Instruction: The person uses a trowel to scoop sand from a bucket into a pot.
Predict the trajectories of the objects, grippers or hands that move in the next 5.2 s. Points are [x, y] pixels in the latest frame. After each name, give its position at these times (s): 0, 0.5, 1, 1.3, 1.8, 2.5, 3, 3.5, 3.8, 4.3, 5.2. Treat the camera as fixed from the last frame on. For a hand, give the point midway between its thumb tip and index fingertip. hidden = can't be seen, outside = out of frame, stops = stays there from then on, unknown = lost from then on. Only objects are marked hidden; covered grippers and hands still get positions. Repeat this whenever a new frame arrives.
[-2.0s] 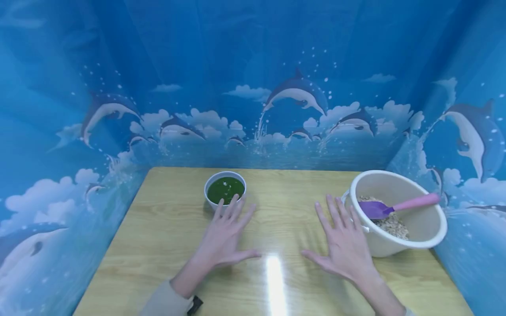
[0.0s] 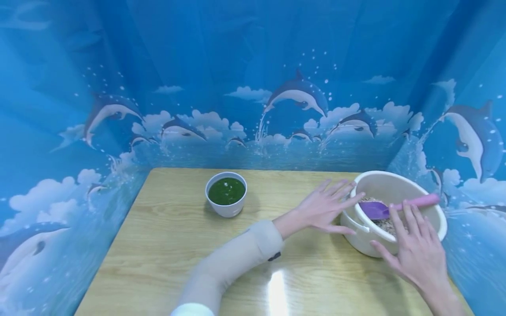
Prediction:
white plastic bucket: [394, 216] [394, 216] [394, 217] [393, 216] [386, 214] [373, 208] [361, 202] [347, 196] [341, 194] [333, 190] [321, 187]
purple trowel with pink handle: [393, 209] [393, 209] [394, 209] [392, 208] [385, 205] [374, 199] [360, 193] [348, 187] [342, 184] [334, 180] [322, 177]
left hand: [358, 213] [364, 211] [363, 212] [362, 210] [356, 208] [344, 204] [334, 199] [323, 195] [317, 192] [312, 189] [300, 188]
right hand: [382, 225] [386, 220] [386, 217] [386, 216] [382, 214] [370, 206] [357, 200] [344, 195] [339, 192] [332, 189] [322, 187]

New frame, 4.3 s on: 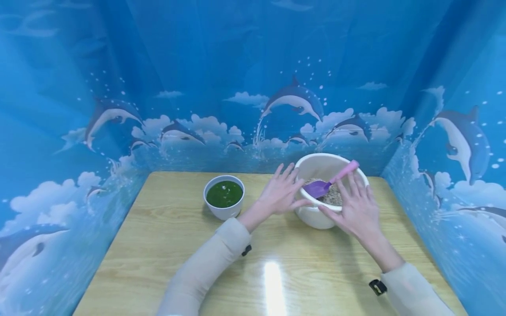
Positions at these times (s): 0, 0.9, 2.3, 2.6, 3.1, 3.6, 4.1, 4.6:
white plastic bucket: [329, 192] [317, 189] [318, 185] stops
purple trowel with pink handle: [330, 183] [318, 179] [317, 174] stops
left hand: [308, 192] [297, 190] [305, 193] [306, 192] [304, 185] [301, 177] stops
right hand: [328, 191] [318, 189] [326, 185] [327, 185] [328, 185] [330, 181] [334, 175] [327, 170]

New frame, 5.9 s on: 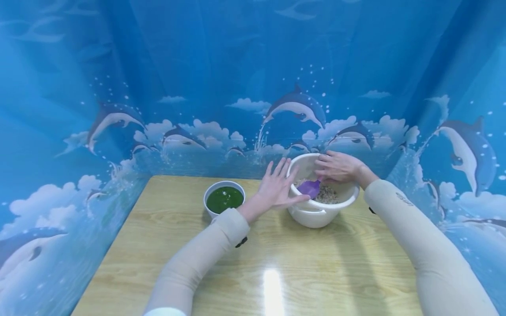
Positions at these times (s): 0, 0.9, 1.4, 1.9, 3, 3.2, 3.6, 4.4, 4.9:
purple trowel with pink handle: [320, 180] [321, 179] [325, 174] [326, 167] [323, 168] [323, 171] [323, 175] [322, 180] [320, 181]
right hand: [319, 179] [320, 179] [328, 171] [328, 167] [325, 167] [326, 169] [325, 173] [320, 179] [319, 183]

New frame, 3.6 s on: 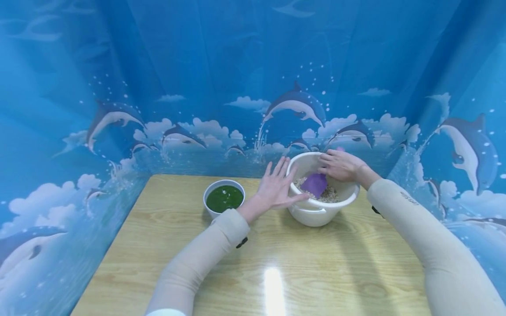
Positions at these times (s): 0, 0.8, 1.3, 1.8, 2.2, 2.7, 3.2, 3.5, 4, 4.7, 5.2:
purple trowel with pink handle: [323, 174] [322, 179] [320, 179] [318, 184] [318, 185] [319, 186] [321, 185] [323, 182] [325, 179] [329, 177] [328, 175]
right hand: [325, 172] [320, 178] [319, 182] [316, 185] [317, 187] [318, 188] [323, 186] [325, 183] [327, 181] [331, 177] [331, 175]

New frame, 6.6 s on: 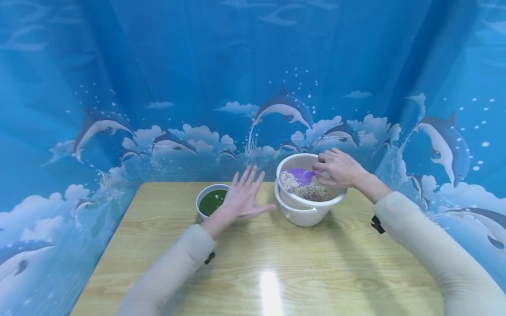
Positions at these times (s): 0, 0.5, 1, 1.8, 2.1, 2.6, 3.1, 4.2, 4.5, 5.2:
purple trowel with pink handle: [313, 174] [305, 177] [295, 181] [280, 186] [273, 190] [266, 194] [257, 193] [248, 189] [247, 188] [243, 188]
left hand: [269, 188] [253, 193] [238, 198] [215, 204] [210, 204] unknown
right hand: [315, 175] [308, 177] [297, 182] [280, 188] [274, 191] [267, 195] [259, 194] [250, 190] [249, 188] [244, 187]

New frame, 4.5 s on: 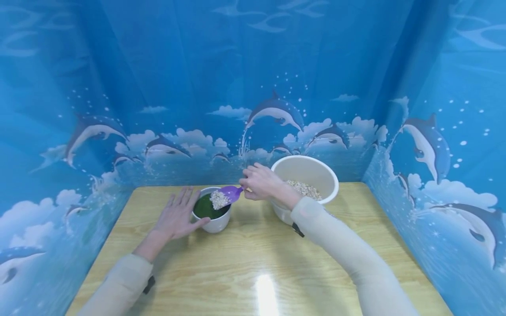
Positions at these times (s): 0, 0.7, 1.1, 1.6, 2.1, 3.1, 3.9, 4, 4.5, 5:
purple trowel with pink handle: [241, 190] [237, 190] [235, 190] [232, 190] [227, 190] [225, 190] [230, 189] [231, 189] [234, 186] [244, 184]
right hand: [243, 190] [238, 189] [237, 189] [234, 189] [228, 190] [226, 189] [232, 189] [232, 189] [235, 186] [246, 182]

